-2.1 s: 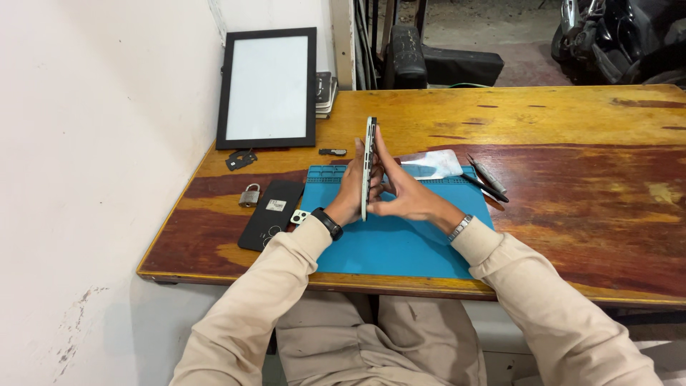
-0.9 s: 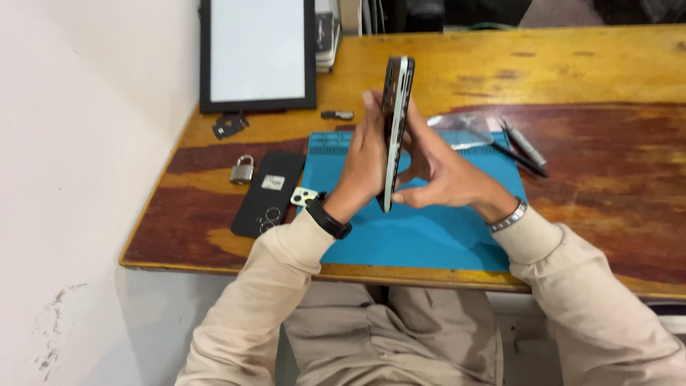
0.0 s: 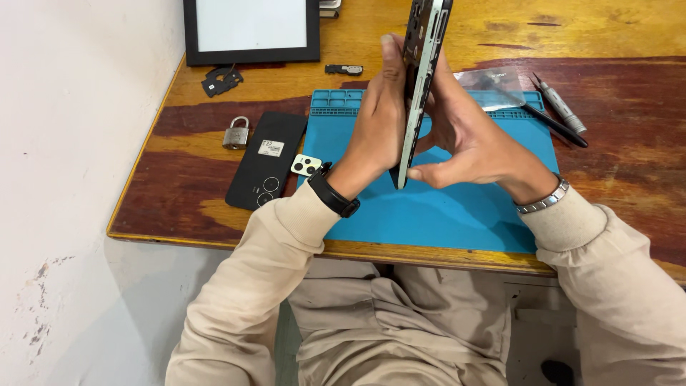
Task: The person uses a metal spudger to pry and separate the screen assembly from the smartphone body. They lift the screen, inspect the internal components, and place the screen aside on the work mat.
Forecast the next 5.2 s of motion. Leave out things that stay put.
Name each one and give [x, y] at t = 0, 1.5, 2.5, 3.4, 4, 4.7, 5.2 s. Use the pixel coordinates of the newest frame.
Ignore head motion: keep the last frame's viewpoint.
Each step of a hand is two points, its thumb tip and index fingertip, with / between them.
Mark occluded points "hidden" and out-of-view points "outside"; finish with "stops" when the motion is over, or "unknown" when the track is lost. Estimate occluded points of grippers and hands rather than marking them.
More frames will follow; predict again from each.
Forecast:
smartphone body with exposed internals: [420, 86] [380, 47] [391, 20] [528, 1] [572, 19] [567, 13] outside
phone housing frame with black top plate: [422, 86] [383, 47] [387, 21] [525, 2] [570, 19] [561, 13] outside
white phone battery with yellow edges: hidden [388, 84] hidden hidden hidden hidden outside
left hand: [384, 51]/[425, 98] [345, 22]/[380, 57] [355, 2]/[402, 42] outside/[522, 19] outside/[558, 33] outside/[538, 25] outside
right hand: [412, 173]/[419, 30] [419, 117]/[399, 77] [423, 130]/[411, 55] [534, 107]/[527, 2] [583, 114]/outside [545, 145]/outside [570, 85]/outside

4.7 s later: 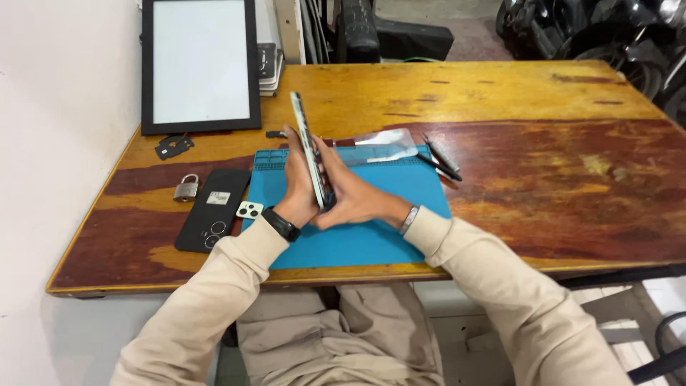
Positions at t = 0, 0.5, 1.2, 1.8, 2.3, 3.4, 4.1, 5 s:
smartphone body with exposed internals: [313, 151] [288, 128] [269, 119] [260, 122] [264, 133] [266, 112] [283, 127] [267, 107]
phone housing frame with black top plate: [310, 151] [275, 130] [253, 118] [245, 119] [246, 132] [249, 102] [308, 86] [354, 108]
white phone battery with yellow edges: hidden [297, 144] [280, 133] hidden hidden hidden hidden [274, 117]
left hand: [284, 126]/[311, 153] [272, 113]/[296, 121] [262, 94]/[285, 91] [250, 81]/[265, 110] [254, 84]/[266, 115] [278, 89]/[248, 91] [294, 102]/[290, 104] [254, 71]/[272, 80]
right hand: [316, 221]/[312, 133] [310, 190]/[300, 139] [304, 183]/[309, 130] [299, 168]/[284, 145] [303, 174]/[284, 148] [301, 156]/[297, 134] [333, 92]/[333, 97] [377, 85]/[382, 79]

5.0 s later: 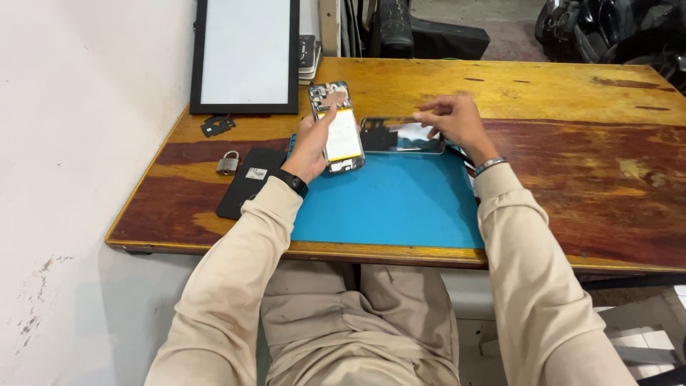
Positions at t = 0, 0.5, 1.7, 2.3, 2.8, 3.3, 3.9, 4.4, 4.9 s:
smartphone body with exposed internals: [338, 127] [371, 157] [386, 184] [382, 177] stops
phone housing frame with black top plate: [402, 135] [407, 120] stops
white phone battery with yellow edges: [342, 134] [361, 167] [376, 186] [371, 183] [363, 173] [365, 176] [366, 173] [338, 159] [320, 114]
clear plastic sheet: [418, 133] [418, 133] [435, 119] [427, 114] [417, 121] [423, 117] [424, 114] [423, 115] [419, 112]
left hand: [334, 103]/[342, 108] [394, 168]/[374, 126] [406, 206]/[406, 175] [406, 196]/[401, 190] [396, 154]/[388, 154] [393, 156]/[393, 155] [395, 122]/[385, 153] [319, 78]/[341, 124] [300, 64]/[319, 93]
right hand: [417, 115]/[420, 110] [453, 118]/[469, 123] [449, 123]/[460, 118] [443, 112]/[456, 114] [441, 118]/[456, 116] [446, 114]/[460, 113] [447, 111]/[463, 109] [448, 112]/[461, 109] [449, 107]/[461, 103]

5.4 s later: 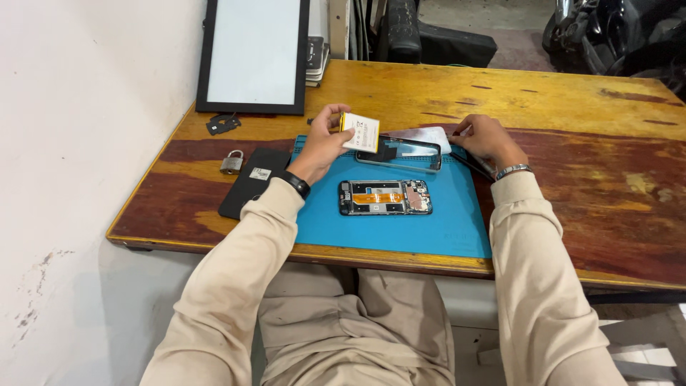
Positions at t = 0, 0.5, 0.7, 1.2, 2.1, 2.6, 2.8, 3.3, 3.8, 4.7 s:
white phone battery with yellow edges: [360, 132] [375, 145] [371, 143] [385, 138] stops
clear plastic sheet: [421, 140] [424, 134] [424, 135] [426, 134] [436, 132] stops
left hand: [354, 128]/[350, 109] [368, 145]/[360, 128] [377, 151]/[371, 134] [408, 201]/[412, 187] [432, 205]/[428, 177] [434, 203]/[432, 179] [433, 204]/[430, 180] [436, 204]/[430, 181] [435, 206]/[429, 182] [405, 160]/[402, 145]
right hand: [452, 140]/[461, 133] [457, 115]/[459, 110] [447, 120]/[447, 116] [452, 127]/[454, 123] [474, 133]/[474, 125] [474, 133]/[476, 125] [475, 134]/[476, 126] [476, 134]/[474, 125] [470, 133]/[472, 128] [460, 125]/[460, 120]

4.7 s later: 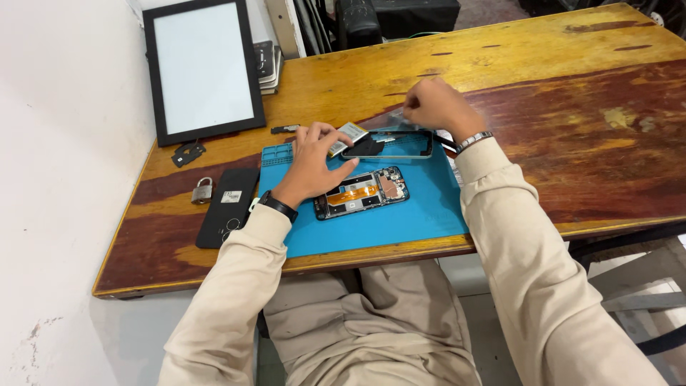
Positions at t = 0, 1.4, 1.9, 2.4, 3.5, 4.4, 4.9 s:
phone housing frame with black top plate: [388, 145] [388, 145] [388, 145] [388, 145] [388, 145] [388, 145] [397, 123]
white phone battery with yellow edges: [345, 137] [345, 137] [345, 137] [345, 137] [345, 137] [347, 107] [342, 97]
clear plastic sheet: [388, 121] [388, 121] [388, 121] [388, 121] [388, 121] [402, 82] [394, 71]
left hand: [355, 164]/[349, 148] [355, 173]/[349, 161] [291, 132]/[298, 123] [261, 137]/[254, 126] [248, 214]/[219, 186] [365, 122]/[359, 85] [337, 108]/[340, 75]
right hand: [408, 112]/[408, 106] [428, 133]/[436, 128] [421, 124]/[427, 122] [423, 123]/[433, 118] [450, 94]/[459, 89] [433, 59]/[424, 59] [394, 83]/[406, 62]

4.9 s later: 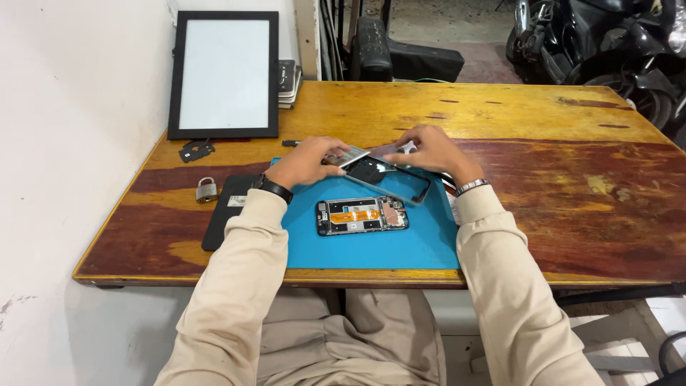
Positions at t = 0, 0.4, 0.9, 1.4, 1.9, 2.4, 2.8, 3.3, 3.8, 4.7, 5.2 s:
phone housing frame with black top plate: [387, 179] [387, 178] [391, 150] [399, 137] stops
white phone battery with yellow edges: [346, 157] [350, 145] [346, 136] [351, 149] [351, 151] [351, 142] stops
metal spudger with blue grip: [373, 187] [373, 187] [373, 187] [373, 187] [373, 187] [390, 183] [390, 183] [382, 116] [423, 92] hidden hidden
clear plastic sheet: [390, 151] [397, 147] [406, 142] stops
left hand: [344, 173]/[349, 149] [345, 152]/[348, 143] [339, 141]/[343, 133] [348, 164]/[358, 161] [355, 145]/[352, 144] [367, 183]/[366, 167] [368, 182]/[368, 176] [370, 133]/[364, 137] [387, 167]/[381, 166] [404, 167]/[403, 158] [407, 169]/[406, 152]
right hand: [389, 163]/[400, 146] [384, 199]/[377, 157] [399, 172]/[383, 145] [401, 181]/[391, 177] [396, 176]/[389, 168] [402, 176]/[399, 170] [399, 184]/[396, 179] [409, 110]/[433, 96] [427, 93]/[411, 121] [426, 190]/[448, 179] [428, 188]/[452, 176]

